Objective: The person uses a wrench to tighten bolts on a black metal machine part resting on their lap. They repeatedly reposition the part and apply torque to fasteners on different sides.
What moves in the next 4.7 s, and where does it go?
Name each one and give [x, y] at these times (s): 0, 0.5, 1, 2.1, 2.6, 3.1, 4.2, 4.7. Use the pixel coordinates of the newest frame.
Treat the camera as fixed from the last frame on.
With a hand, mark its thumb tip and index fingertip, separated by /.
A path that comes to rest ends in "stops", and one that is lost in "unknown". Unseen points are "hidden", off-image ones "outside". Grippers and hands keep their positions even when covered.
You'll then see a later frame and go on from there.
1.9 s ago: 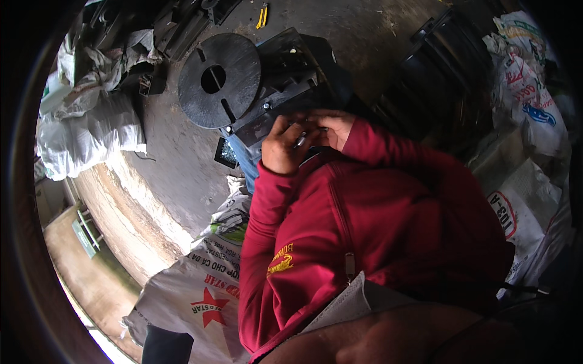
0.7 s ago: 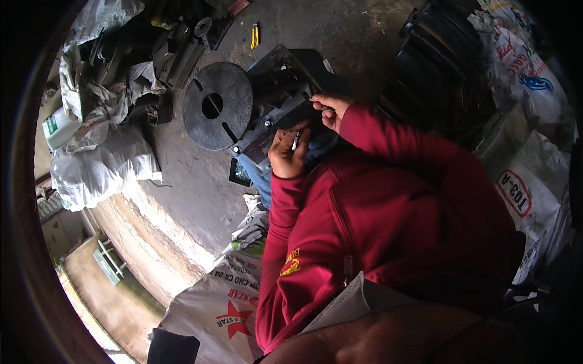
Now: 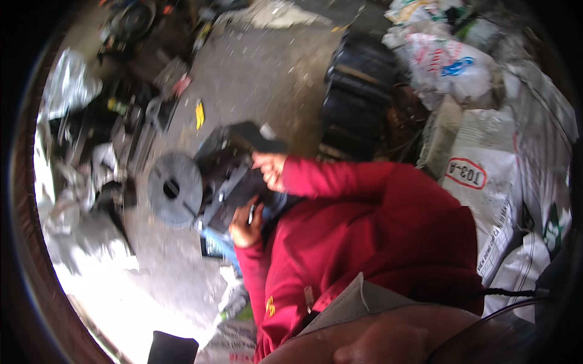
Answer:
black metal machine part with round flange: [217, 185] [218, 184] [215, 181] [209, 179] [208, 175] [214, 187] [207, 187] [207, 180]
silver combination wrench: [251, 215] [272, 224] [240, 207] [217, 202] [221, 217] [249, 207] [236, 191] [249, 166]
left hand: [260, 208]/[255, 201] [275, 222]/[270, 214] [247, 192]/[238, 189] [244, 174]/[244, 160] [244, 178]/[235, 159] [257, 222]/[246, 209] [237, 203]/[232, 186] [244, 172]/[239, 162]

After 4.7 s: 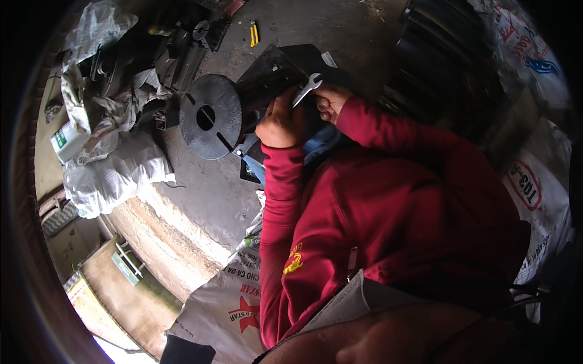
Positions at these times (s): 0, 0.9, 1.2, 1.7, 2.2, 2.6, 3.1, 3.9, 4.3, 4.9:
silver combination wrench: [303, 94] [305, 88] [309, 88] [311, 86] [286, 98] [303, 96] [310, 87] [292, 97] [280, 106] [284, 93]
left hand: [297, 100]/[293, 89] [296, 99]/[292, 86] [299, 97]/[292, 86] [299, 91]/[291, 88] [280, 127]/[275, 108] [283, 126]/[286, 100] [299, 96]/[293, 88] [280, 125]/[284, 103] [280, 124]/[272, 110] [283, 125]/[280, 100]

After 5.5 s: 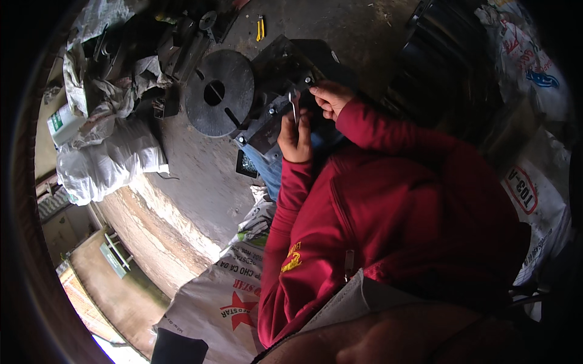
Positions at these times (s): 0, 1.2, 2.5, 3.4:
black metal machine part with round flange: [264, 96] [270, 96] [285, 123] [286, 109]
silver combination wrench: [294, 110] [228, 170] hidden [221, 113]
left hand: [303, 117]/[302, 111] [236, 162]/[233, 153] [236, 160]/[248, 153] [215, 141]/[207, 111]
right hand: [311, 88]/[318, 92] [336, 34]/[322, 38] [320, 96]/[319, 95] [315, 81]/[327, 90]

